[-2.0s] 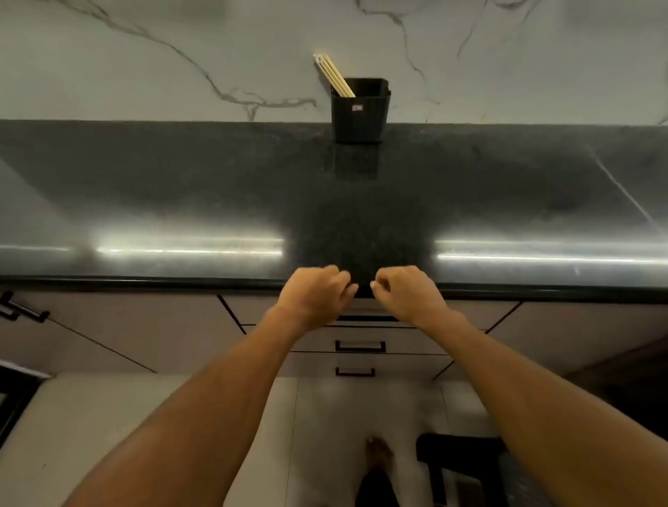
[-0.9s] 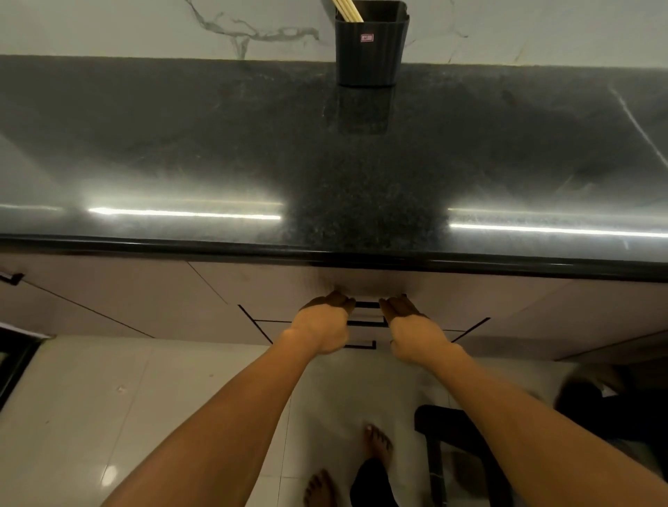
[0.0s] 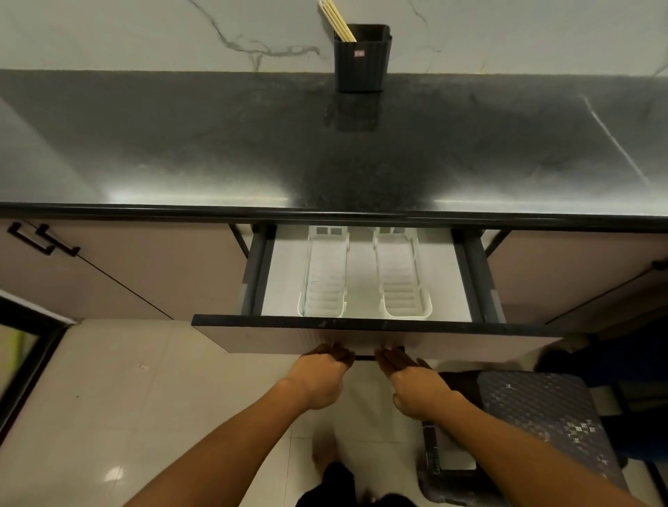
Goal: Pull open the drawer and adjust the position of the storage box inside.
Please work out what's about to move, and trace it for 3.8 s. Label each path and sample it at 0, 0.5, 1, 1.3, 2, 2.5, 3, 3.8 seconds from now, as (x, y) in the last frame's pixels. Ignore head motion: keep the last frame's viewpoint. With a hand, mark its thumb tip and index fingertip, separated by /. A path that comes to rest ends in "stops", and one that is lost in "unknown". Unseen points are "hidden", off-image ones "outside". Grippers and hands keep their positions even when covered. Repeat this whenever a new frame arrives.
kitchen drawer with black handle: (365, 296) (367, 309) stops
white slotted storage box: (326, 274) (326, 274) (326, 274) (326, 274) (329, 307) (333, 309) (337, 313) (337, 314)
white slotted storage box: (400, 275) (400, 275) (400, 275) (400, 275) (396, 305) (384, 308) (387, 314) (387, 315)
left hand: (337, 374)/(349, 354) (336, 405)/(350, 380) (338, 299)/(342, 286) (305, 283)/(299, 282) (302, 302)/(310, 291) (306, 306)/(315, 294) (308, 310)/(318, 299) (312, 317)/(316, 307)
right hand: (396, 389)/(377, 346) (398, 421)/(377, 376) (394, 315)/(388, 313) (403, 288)/(405, 273) (415, 308)/(414, 301) (404, 313)/(401, 304) (409, 320)/(407, 319) (405, 317)/(404, 319)

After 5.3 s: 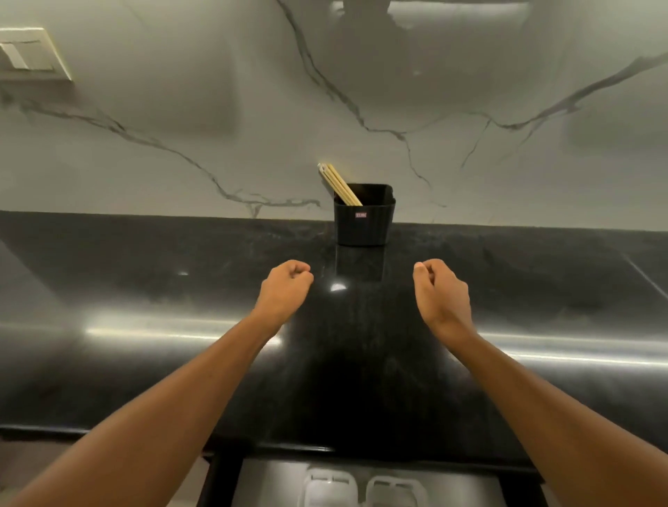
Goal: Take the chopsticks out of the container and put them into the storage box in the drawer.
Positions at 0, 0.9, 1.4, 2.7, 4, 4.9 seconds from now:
black plastic container: (363, 216) (363, 216) (364, 221) (372, 389) (372, 440) (372, 440)
bunch of wooden chopsticks: hidden hidden hidden hidden (329, 316) (352, 318)
left hand: (307, 276)/(315, 270) (332, 205)/(325, 205) (336, 211)/(340, 209) (313, 370)/(335, 358) (271, 343)/(283, 327) (261, 340)/(273, 318)
right hand: (421, 262)/(415, 276) (395, 197)/(393, 200) (396, 206)/(392, 209) (426, 373)/(410, 354) (326, 343)/(338, 320) (330, 306)/(342, 305)

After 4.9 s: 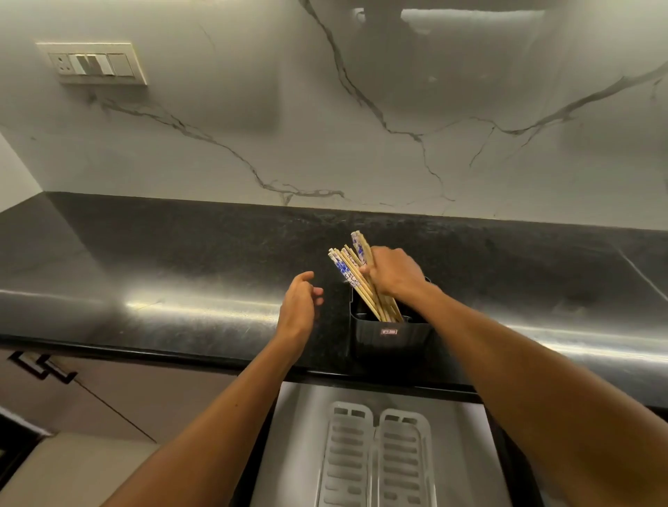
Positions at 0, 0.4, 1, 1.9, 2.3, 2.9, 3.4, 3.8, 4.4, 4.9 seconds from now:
bunch of wooden chopsticks: (376, 275) (398, 252) (413, 201) (385, 241) (352, 209) (396, 217) (423, 242) (482, 240) (511, 295) (494, 299)
left hand: (309, 285)/(316, 272) (331, 271)/(341, 261) (406, 269)/(413, 270) (369, 295)/(372, 304) (361, 260)/(375, 266) (383, 274)/(395, 273) (415, 299)/(422, 313) (459, 291)/(467, 283) (480, 344)/(486, 345) (470, 343)/(475, 346)
right hand: (360, 265)/(368, 266) (390, 214)/(390, 225) (403, 156)/(400, 167) (412, 161)/(405, 158) (399, 235)/(393, 237) (381, 243)/(377, 243) (394, 212)/(388, 218) (439, 214)/(437, 230) (479, 269)/(482, 297) (458, 285)/(464, 307)

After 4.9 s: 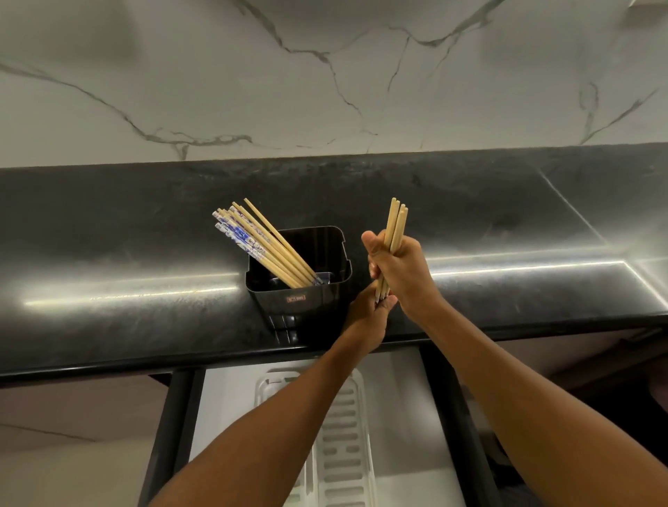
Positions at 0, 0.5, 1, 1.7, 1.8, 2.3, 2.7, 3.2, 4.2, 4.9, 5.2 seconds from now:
bunch of wooden chopsticks: (390, 251) (372, 350) (335, 453) (329, 458) (329, 458) (311, 459) stops
bunch of wooden chopsticks: hidden hidden hidden hidden hidden hidden (277, 243) (286, 234) (281, 178) (243, 220) (210, 233)
left hand: (391, 293)/(396, 296) (374, 392)/(381, 390) (341, 482)/(349, 485) (335, 485)/(341, 468) (333, 479)/(342, 470) (238, 329)/(249, 319) (219, 279)/(226, 267) (211, 275)/(216, 263) (275, 235)/(282, 225) (263, 258)/(277, 257) (232, 266)/(244, 260)
right hand: (364, 234)/(372, 259) (347, 313)/(352, 332) (317, 417)/(315, 424) (338, 440)/(324, 442) (337, 437)/(325, 441) (296, 282)/(291, 284) (279, 265)/(287, 254) (283, 252)/(289, 240) (261, 173)/(260, 177) (264, 184)/(255, 207) (266, 241)/(270, 242)

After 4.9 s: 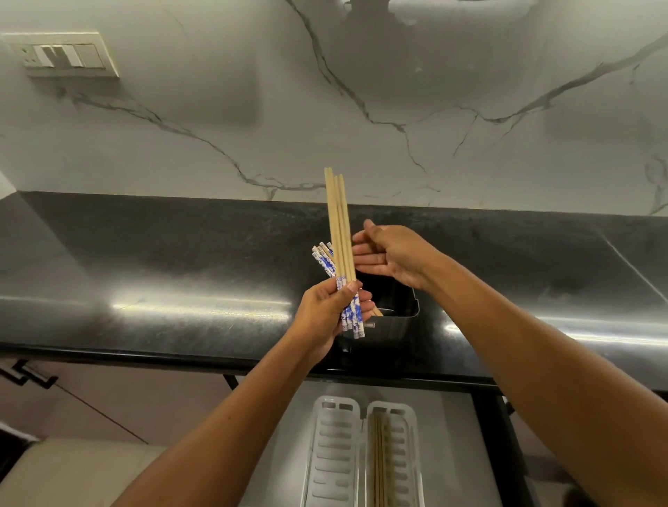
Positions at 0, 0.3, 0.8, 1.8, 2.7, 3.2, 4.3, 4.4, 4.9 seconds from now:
bunch of wooden chopsticks: (343, 252) (318, 259) (317, 259) (339, 228) (421, 259) (479, 271) (480, 297) (485, 296) (401, 475)
single wooden chopstick: hidden (349, 273) (359, 271) (409, 170) hidden hidden hidden hidden hidden
left hand: (356, 284)/(365, 285) (330, 287)/(339, 284) (331, 288)/(339, 283) (352, 263)/(358, 259) (408, 293)/(416, 291) (454, 302)/(469, 308) (454, 334)/(462, 336) (458, 343)/(463, 342) outside
right hand: (362, 226)/(351, 243) (349, 272)/(351, 274) (350, 261)/(353, 268) (401, 218)/(393, 229) (396, 251)/(403, 245) (459, 247)/(451, 249) (455, 302)/(448, 306) (460, 302)/(452, 306) (389, 463)/(381, 463)

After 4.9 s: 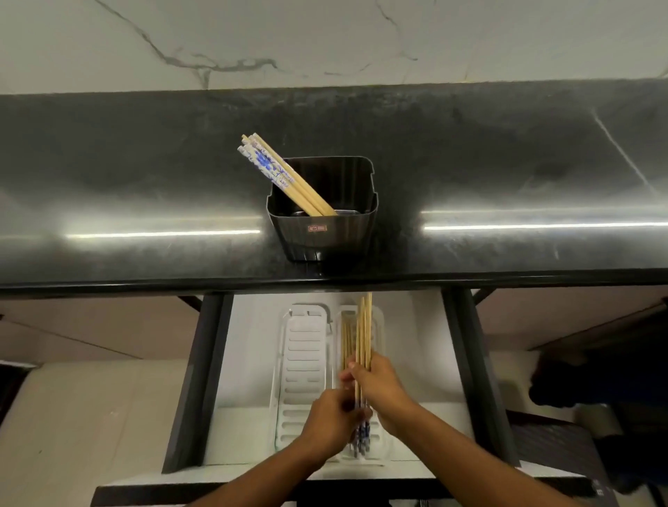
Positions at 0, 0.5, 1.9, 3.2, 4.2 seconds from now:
bunch of wooden chopsticks: (363, 371) (362, 382) (318, 385) stops
bunch of wooden chopsticks: hidden hidden hidden (313, 166) (245, 103)
left hand: (366, 408)/(367, 417) (363, 407)/(366, 407) (261, 253)/(275, 246) (232, 178)/(242, 166) (269, 173)/(290, 185)
right hand: (353, 362)/(345, 362) (356, 383)/(355, 375) (320, 179)/(314, 178) (307, 181)/(313, 175) (224, 14)/outside

